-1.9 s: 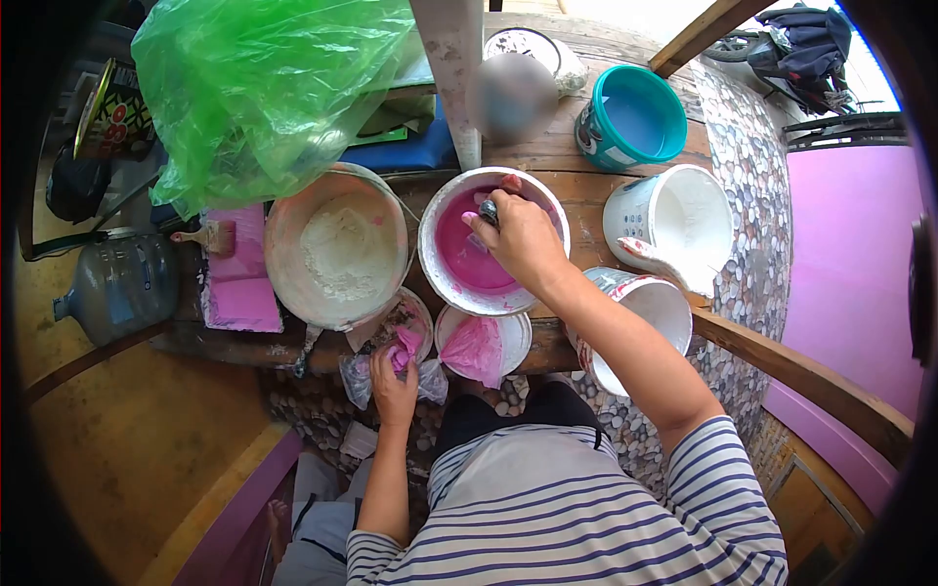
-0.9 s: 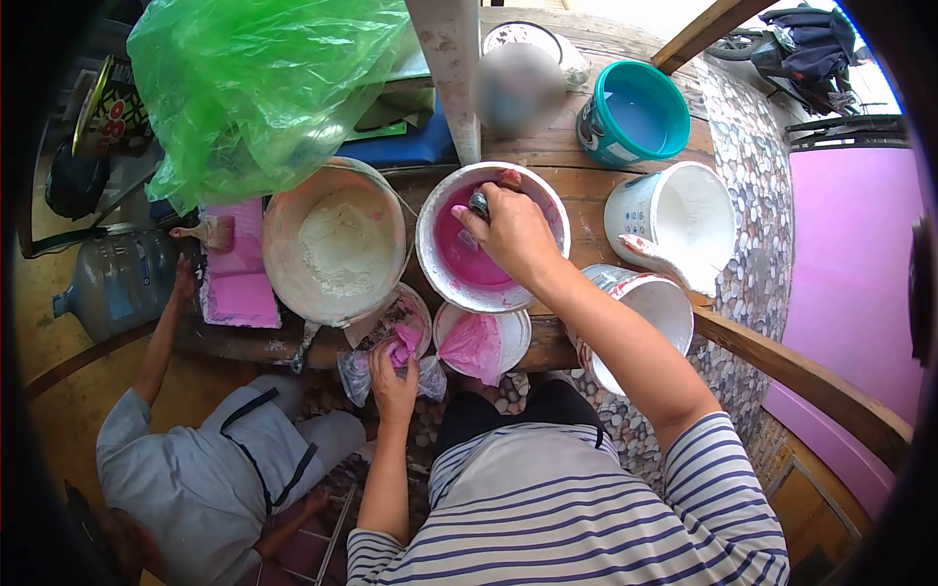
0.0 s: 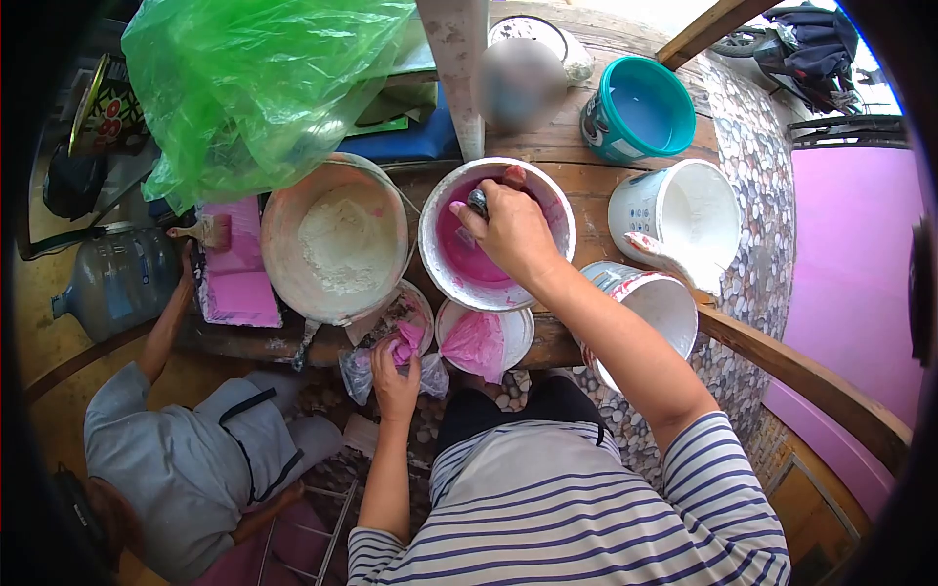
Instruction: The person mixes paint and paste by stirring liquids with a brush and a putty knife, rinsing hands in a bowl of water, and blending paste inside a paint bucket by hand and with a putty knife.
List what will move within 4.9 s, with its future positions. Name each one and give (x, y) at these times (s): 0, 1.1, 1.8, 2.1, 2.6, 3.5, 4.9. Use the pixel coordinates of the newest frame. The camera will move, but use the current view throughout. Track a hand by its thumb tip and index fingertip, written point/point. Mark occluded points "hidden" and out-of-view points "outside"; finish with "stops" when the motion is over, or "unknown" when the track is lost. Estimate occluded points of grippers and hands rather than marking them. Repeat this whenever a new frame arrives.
putty knife with dark paint-stained handle: (476, 207) (491, 213) (525, 245) (516, 241) (521, 232) (509, 228) (518, 218)
left hand: (413, 354)/(397, 340) (414, 354)/(396, 342) (410, 342)/(411, 318) (403, 352)/(406, 327) (384, 361)/(384, 341) (390, 350)/(393, 328) (420, 346)/(420, 323)
right hand: (457, 208)/(486, 207) (474, 217)/(496, 207) (509, 269)/(520, 247) (503, 265)/(513, 244) (505, 261)/(513, 241) (513, 227)/(512, 200) (628, 131)/(609, 136)

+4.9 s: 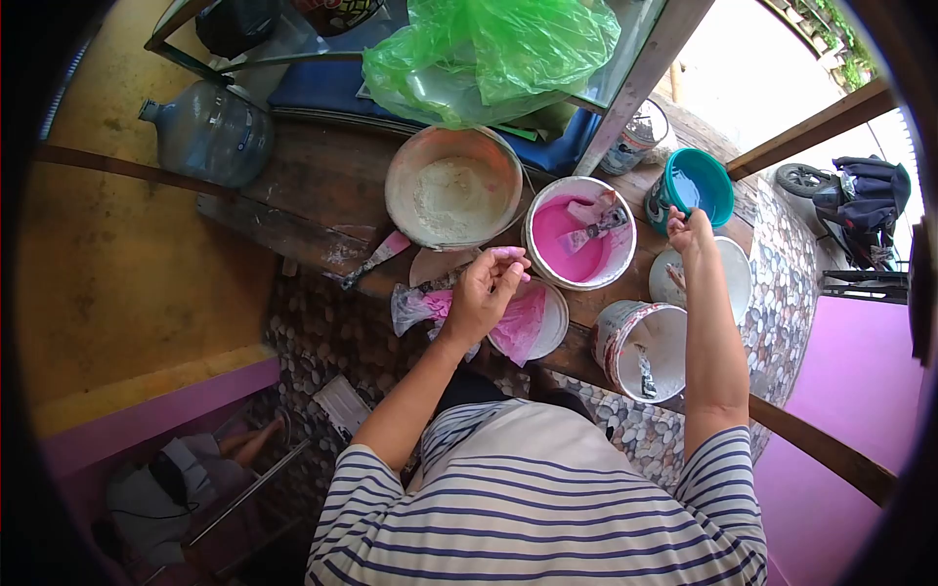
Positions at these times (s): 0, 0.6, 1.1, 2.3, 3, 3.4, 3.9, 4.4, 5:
left hand: (518, 267)/(521, 254) (676, 193)/(663, 183) (657, 194)/(657, 190) (655, 204)/(664, 207) (615, 145)/(619, 160) (594, 143)/(582, 152) (563, 133)/(559, 169) (587, 157)/(589, 183) (599, 174)/(610, 187)
right hand: (688, 207)/(673, 206) (708, 225)/(691, 236) (707, 232)/(686, 257) (695, 238)/(670, 262) (694, 235)/(672, 258) (700, 232)/(677, 253) (710, 234)/(689, 251) (700, 242)/(677, 263) (692, 249)/(665, 267)

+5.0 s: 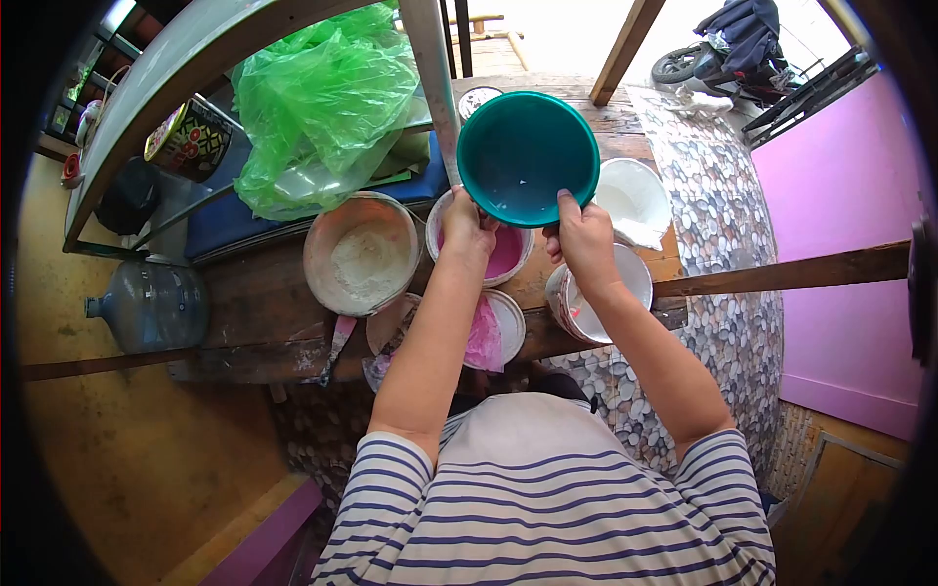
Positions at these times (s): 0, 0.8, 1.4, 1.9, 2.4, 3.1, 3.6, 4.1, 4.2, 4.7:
left hand: (463, 177)/(476, 182) (475, 177)/(482, 181) (436, 172)/(472, 205) (492, 173)/(499, 175) (486, 161)/(497, 162) (482, 168)/(492, 169) stops
right hand: (562, 189)/(550, 219) (556, 194)/(542, 220) (564, 195)/(551, 219) (564, 188)/(555, 219) (506, 229)/(499, 228) (493, 232)/(490, 218) (489, 228)/(494, 224) (488, 215)/(491, 217) stops

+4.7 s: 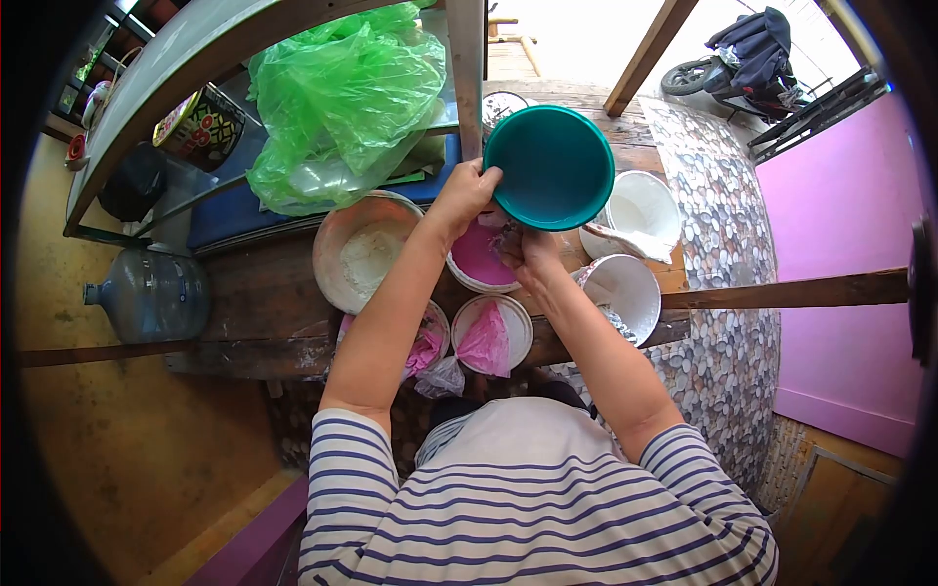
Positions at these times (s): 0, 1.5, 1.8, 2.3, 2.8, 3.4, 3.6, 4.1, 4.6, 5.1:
teal plastic water bowl: (548, 167) (546, 174) (545, 172) (553, 171) (569, 157) (568, 152) (568, 157) (563, 163) (558, 170) (570, 158)
left hand: (501, 171)/(509, 173) (500, 172)/(511, 170) (499, 171)/(509, 171) (505, 169)/(514, 171) (524, 157)/(530, 161) (523, 151)/(531, 158) (519, 152)/(527, 158) (516, 156)/(524, 161) (512, 162)/(520, 165) (525, 152)/(531, 157)
right hand: (503, 223)/(504, 218) (509, 202)/(510, 207) (504, 200)/(508, 201) (504, 202)/(511, 204) (524, 212)/(523, 208) (512, 206)/(507, 202) (515, 201)/(511, 208) (534, 190)/(524, 198) (531, 194)/(517, 201) (500, 216)/(499, 216)

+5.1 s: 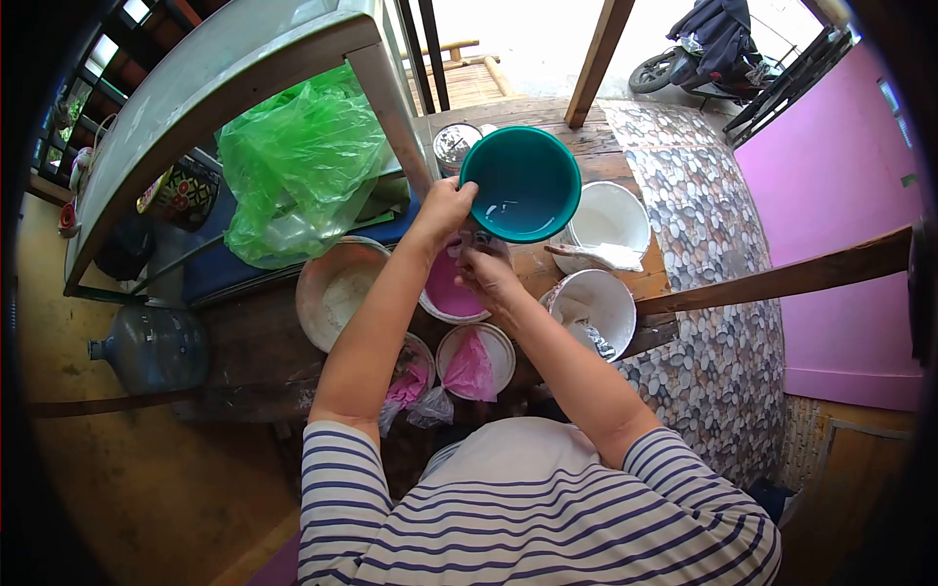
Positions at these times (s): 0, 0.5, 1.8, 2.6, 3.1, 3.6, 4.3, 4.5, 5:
teal plastic water bowl: (520, 183) (539, 164) (513, 187) stops
left hand: (475, 185)/(483, 188) (508, 176)/(514, 178) (491, 224)/(487, 215) (423, 248)/(449, 245) (436, 270)/(454, 243) (425, 257)/(428, 256) (418, 271)/(412, 273) (408, 272)/(404, 275) (400, 275)/(397, 277)
right hand: (459, 250)/(458, 250) (469, 238)/(461, 255) (498, 215)/(460, 222) (431, 296)/(424, 262) (453, 268)/(461, 242) (454, 203)/(458, 223) (475, 242)/(477, 222) (468, 236)/(470, 218) (456, 235)/(463, 231)

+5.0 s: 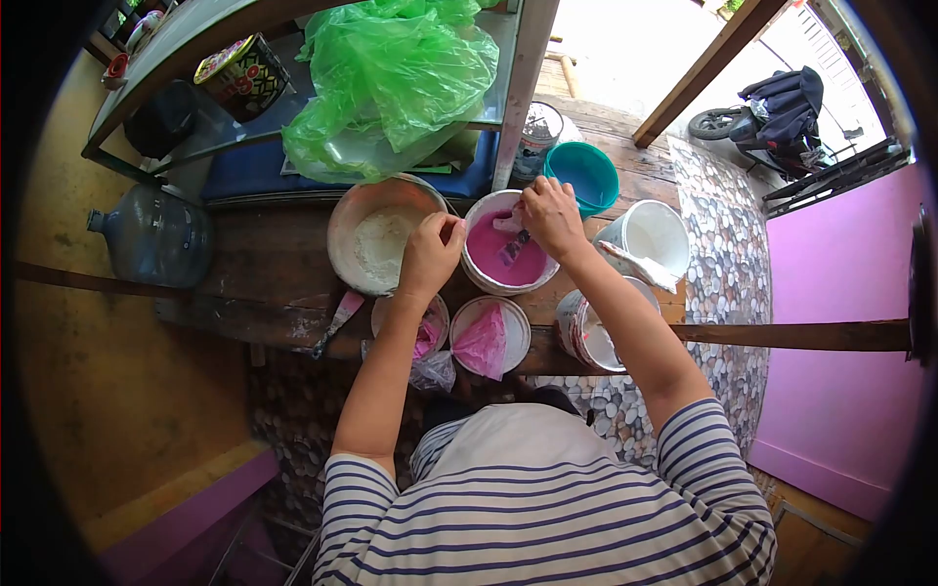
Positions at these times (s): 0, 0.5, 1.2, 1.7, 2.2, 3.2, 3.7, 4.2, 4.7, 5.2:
putty knife with dark paint-stained handle: (514, 246) (514, 246) (525, 245) (526, 252) (546, 252) (526, 281) (539, 277) (549, 269) (537, 272) (521, 280)
paintbrush with reddish handle: (511, 220) (497, 228) (497, 224) (500, 214) (515, 224) (518, 233) (519, 234) stops
left hand: (463, 222)/(457, 224) (493, 231)/(485, 215) (508, 223)/(499, 213) (505, 206)/(492, 200) (521, 229)/(513, 218) (521, 239)/(512, 231) (522, 244)/(518, 223) (522, 246)/(516, 234) stops
right hand: (522, 204)/(529, 202) (519, 220)/(519, 214) (541, 226)/(539, 223) (538, 232)/(537, 230) (555, 256)/(556, 253) (541, 284)/(541, 281) (553, 285)/(552, 280) (558, 282)/(557, 275) (549, 284)/(549, 280) (532, 290)/(541, 287)

